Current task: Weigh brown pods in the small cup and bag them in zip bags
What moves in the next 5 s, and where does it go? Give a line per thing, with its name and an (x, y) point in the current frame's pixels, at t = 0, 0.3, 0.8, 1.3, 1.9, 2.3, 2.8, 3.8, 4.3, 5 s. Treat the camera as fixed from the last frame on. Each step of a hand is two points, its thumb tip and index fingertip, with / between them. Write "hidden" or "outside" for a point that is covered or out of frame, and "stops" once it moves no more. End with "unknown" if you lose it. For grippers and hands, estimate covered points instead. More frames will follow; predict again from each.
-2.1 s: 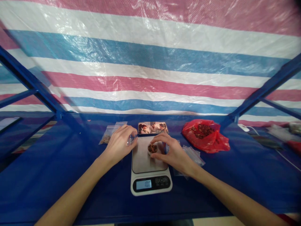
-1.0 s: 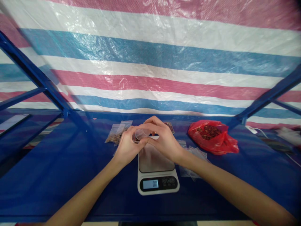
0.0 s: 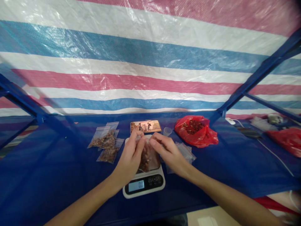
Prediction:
clear zip bag: (147, 156) (145, 155) (144, 147) (146, 147) (144, 156) (133, 143) (102, 133) (96, 137) stops
left hand: (144, 137)/(143, 140) (142, 137)/(140, 144) (137, 135)/(138, 138) (145, 136)/(145, 138) (146, 143)/(144, 147) (125, 132)/(123, 134) (105, 121)/(100, 126) (127, 143)/(132, 125) (132, 136)/(139, 120) (135, 140)/(135, 120)
right hand: (152, 139)/(153, 147) (149, 138)/(152, 146) (151, 136)/(152, 141) (149, 137)/(147, 139) (148, 144)/(149, 152) (157, 139)/(164, 147) (185, 125)/(189, 127) (147, 174)/(134, 152) (141, 164)/(130, 141) (149, 143)/(146, 124)

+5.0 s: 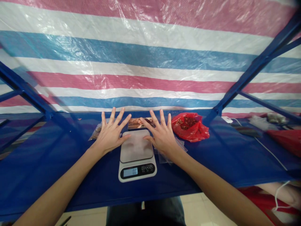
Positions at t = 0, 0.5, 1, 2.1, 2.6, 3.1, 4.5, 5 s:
left hand: (131, 133)/(131, 115) (126, 129)/(128, 114) (125, 130)/(130, 117) (127, 128)/(126, 111) (126, 128)/(124, 111) (129, 130)/(128, 113) (105, 125)/(113, 121) (104, 120)/(105, 121)
right hand: (144, 136)/(140, 118) (146, 131)/(143, 115) (147, 128)/(146, 118) (147, 130)/(146, 115) (147, 130)/(145, 115) unknown

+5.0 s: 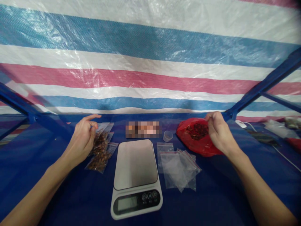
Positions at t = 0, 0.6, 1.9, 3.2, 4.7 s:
pinch of brown pods: hidden hidden hidden (170, 131) (168, 137)
left hand: (94, 128)/(97, 129) (98, 130)/(102, 132) (99, 132)/(105, 134) (101, 134)/(108, 135) (104, 136)/(110, 139)
right hand: (208, 119)/(205, 121) (195, 131)/(191, 131) (200, 131)/(194, 129) (168, 131)/(169, 130) (201, 133)/(195, 126)

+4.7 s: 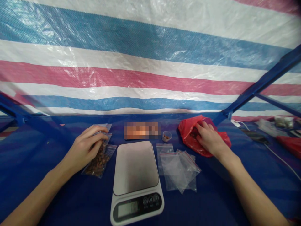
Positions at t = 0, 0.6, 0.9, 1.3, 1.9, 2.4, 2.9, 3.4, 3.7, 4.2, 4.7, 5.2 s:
right hand: (200, 133)/(193, 126) (203, 130)/(195, 124) (203, 129)/(194, 125) (210, 120)/(204, 121) (173, 133)/(165, 135) (168, 132)/(164, 133) (171, 131)/(169, 131) (198, 126)/(196, 127) (192, 130)/(189, 127) (192, 127)/(189, 126) (195, 128)/(188, 125) (201, 123)/(198, 123)

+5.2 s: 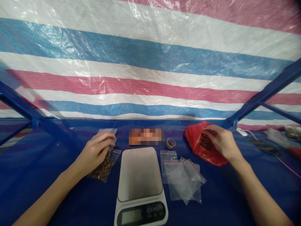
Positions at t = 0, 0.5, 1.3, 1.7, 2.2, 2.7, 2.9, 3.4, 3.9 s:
right hand: (206, 131)/(202, 131) (206, 130)/(205, 129) (169, 141)/(168, 141) (171, 139)/(168, 139) (174, 140)/(171, 142) (183, 153)/(182, 152) (181, 147)/(181, 152) (166, 143)/(162, 141) (159, 152)/(155, 150)

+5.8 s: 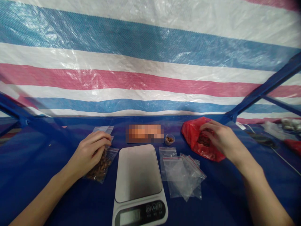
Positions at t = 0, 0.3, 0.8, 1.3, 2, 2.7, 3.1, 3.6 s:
pinch of brown pods: hidden hidden hidden hidden (177, 134) (171, 138) (175, 135) hidden
right hand: (204, 128)/(199, 129) (179, 135)/(176, 137) (170, 137)/(165, 136) (200, 140)/(196, 137) (175, 134)/(173, 133) (170, 138)/(167, 138) (172, 136)/(169, 134) (172, 134)/(170, 131)

